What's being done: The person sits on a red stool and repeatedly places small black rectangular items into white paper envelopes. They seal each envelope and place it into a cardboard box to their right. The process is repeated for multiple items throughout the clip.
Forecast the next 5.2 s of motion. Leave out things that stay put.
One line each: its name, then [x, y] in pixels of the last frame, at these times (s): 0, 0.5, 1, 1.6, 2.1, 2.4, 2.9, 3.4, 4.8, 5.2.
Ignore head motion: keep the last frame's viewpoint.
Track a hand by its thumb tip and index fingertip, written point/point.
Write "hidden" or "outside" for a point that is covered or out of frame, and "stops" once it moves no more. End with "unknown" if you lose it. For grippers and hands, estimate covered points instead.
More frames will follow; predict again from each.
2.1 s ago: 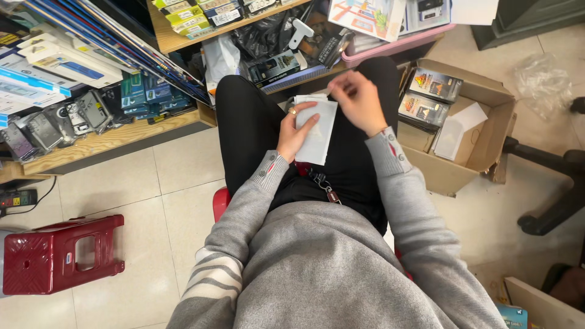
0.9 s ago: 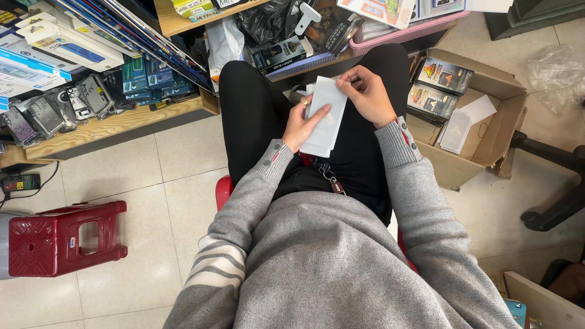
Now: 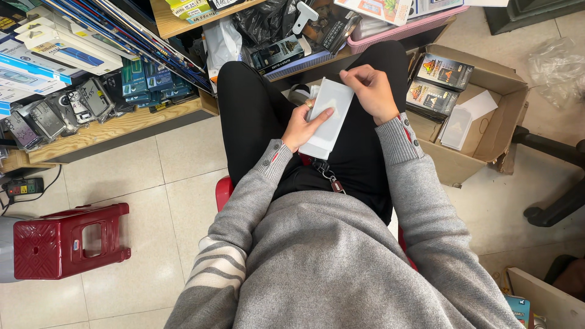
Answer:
black screen protector with gold logo: hidden [336, 84] [372, 52] [343, 77] [331, 68] [321, 62] [336, 70] [333, 68] [333, 69] [327, 65]
white paper envelope: [328, 114] [326, 111] [327, 113] [326, 116] [320, 111] [315, 107] [322, 113] [320, 112] stops
left hand: [337, 111]/[333, 109] [327, 107]/[329, 101] [326, 106]/[329, 106] [327, 108]/[327, 116] [319, 99]/[325, 104] [315, 93]/[318, 105] [328, 97]/[328, 110] [318, 101]/[320, 110] [329, 95]/[329, 109] [324, 93]/[325, 105]
right hand: [343, 72]/[341, 77] [344, 71]/[361, 84] [401, 41]/[402, 62] [361, 56]/[369, 73] [339, 75]/[341, 44] [319, 100]/[308, 84] [340, 72]/[335, 49] [325, 99]/[312, 78] [352, 65]/[340, 49] [336, 75]/[325, 58]

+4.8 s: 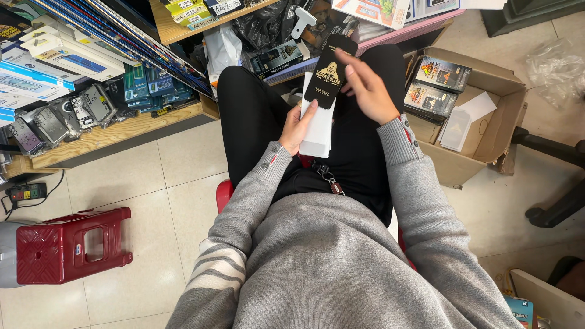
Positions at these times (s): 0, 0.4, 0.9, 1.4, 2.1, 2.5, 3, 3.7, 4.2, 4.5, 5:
black screen protector with gold logo: [330, 72] [324, 69] [328, 71] [335, 76] [335, 76] [324, 68] [331, 73] [320, 68] [316, 66] [321, 67] [332, 75]
left hand: [326, 97]/[327, 111] [321, 96]/[323, 108] [323, 97]/[324, 110] [320, 106]/[326, 108] [319, 106]/[325, 107] [319, 95]/[321, 108] [326, 97]/[327, 112] [312, 97]/[313, 110] [314, 93]/[316, 106] [311, 99]/[317, 99] [329, 106]/[326, 110]
right hand: [348, 68]/[336, 52] [333, 78]/[322, 62] [332, 85]/[320, 76] [338, 78]/[331, 54] [347, 68]/[345, 42] [328, 92]/[317, 80] [350, 65]/[345, 42] [318, 101]/[307, 87] [324, 95]/[316, 95] [343, 72]/[350, 54] [334, 80]/[334, 82]

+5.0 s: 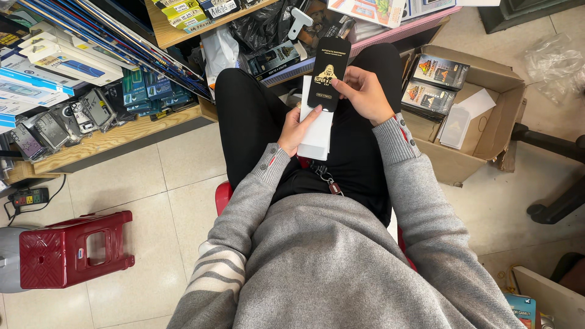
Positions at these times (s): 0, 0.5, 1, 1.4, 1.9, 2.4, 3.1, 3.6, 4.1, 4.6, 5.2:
black screen protector with gold logo: [328, 75] [325, 81] [357, 47] [344, 53] [331, 69] [338, 78] [331, 86] [323, 89] hidden hidden hidden
white paper envelope: [317, 116] [315, 120] [317, 121] [317, 122] [319, 124] [321, 127] [321, 127] [319, 121] [318, 123] [323, 107] [346, 59]
left hand: [326, 106]/[323, 110] [313, 95]/[319, 113] [315, 104]/[321, 107] [316, 105]/[322, 106] [314, 103]/[321, 112] [318, 107]/[325, 112] [318, 107]/[325, 110] [320, 99]/[321, 114] [317, 103]/[320, 115] [315, 104]/[322, 102] [309, 99]/[321, 102]
right hand: [330, 80]/[331, 82] [330, 87]/[333, 90] [356, 57]/[359, 53] [342, 67]/[345, 55] [332, 80]/[335, 79] [348, 64]/[348, 47] [341, 69]/[338, 61] [333, 80]/[329, 80] [327, 95]/[323, 93] [332, 86]/[338, 78] [352, 77]/[356, 76]

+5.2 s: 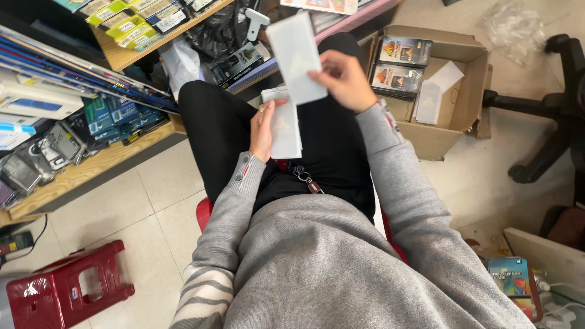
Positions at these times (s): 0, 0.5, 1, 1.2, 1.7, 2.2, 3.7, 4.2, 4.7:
white paper envelope: [297, 58] [421, 111] stops
left hand: [271, 102]/[285, 103] [282, 101]/[298, 101] [283, 103]/[299, 100] [288, 111]/[300, 103] [283, 111]/[277, 95] [279, 108]/[262, 88] [293, 116]/[286, 108] [293, 113]/[289, 111] [283, 113]/[285, 105]
right hand: [309, 74]/[313, 73] [420, 115]/[424, 117] [457, 115]/[463, 122] [441, 107]/[443, 110] [296, 69]/[298, 67] [281, 95]/[282, 89] [288, 87]/[290, 91] [286, 85]/[289, 90] [290, 78]/[291, 80]

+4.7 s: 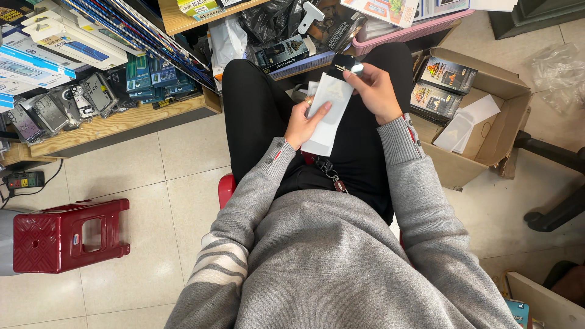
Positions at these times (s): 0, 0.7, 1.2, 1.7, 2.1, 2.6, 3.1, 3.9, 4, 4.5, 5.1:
black screen protector with gold logo: [339, 78] [367, 61] [340, 72] [320, 62] [341, 74] [336, 70] [332, 68] stops
white paper envelope: [327, 110] [327, 110] [324, 109] [312, 102] [325, 112] [320, 109] stops
left hand: [329, 105]/[331, 99] [324, 102]/[316, 119] [322, 99]/[326, 108] [312, 90]/[317, 102] [325, 99]/[325, 113] [320, 96]/[321, 110] [320, 92]/[322, 106] stops
right hand: [345, 73]/[345, 75] [396, 43]/[395, 60] [352, 63]/[367, 30] [315, 110]/[306, 89] [356, 65]/[356, 37] [318, 94]/[307, 83] [329, 80]/[317, 66] [323, 91]/[312, 85] [326, 89]/[314, 87] [337, 77]/[326, 63] [334, 79]/[325, 67]

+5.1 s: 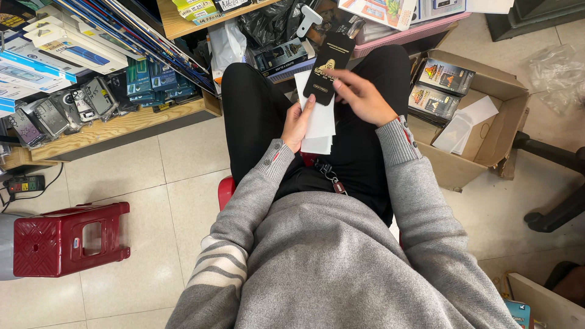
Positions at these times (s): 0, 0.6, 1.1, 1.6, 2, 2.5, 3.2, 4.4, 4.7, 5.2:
black screen protector with gold logo: [328, 69] [331, 70] [337, 77] [332, 72] [341, 75] [368, 54] [365, 54] [348, 72] [341, 80] hidden
white paper envelope: [315, 109] [317, 108] [321, 113] [317, 111] [322, 113] [325, 117] [326, 118] [328, 119] [327, 120] [326, 114]
left hand: [317, 92]/[319, 105] [315, 99]/[317, 111] [319, 102]/[323, 112] [319, 95]/[321, 108] [321, 104]/[326, 109] [326, 108]/[329, 113] [328, 109]/[330, 114] [328, 108]/[331, 112] [328, 108]/[330, 115] [325, 104]/[328, 108]
right hand: [332, 82]/[322, 70] [325, 104]/[311, 88] [346, 71]/[349, 42] [330, 87]/[322, 77] [345, 72]/[352, 55] [374, 52]/[385, 38] [370, 54]/[383, 32] [350, 68]/[368, 35] [350, 68]/[350, 50] [339, 79]/[335, 76]

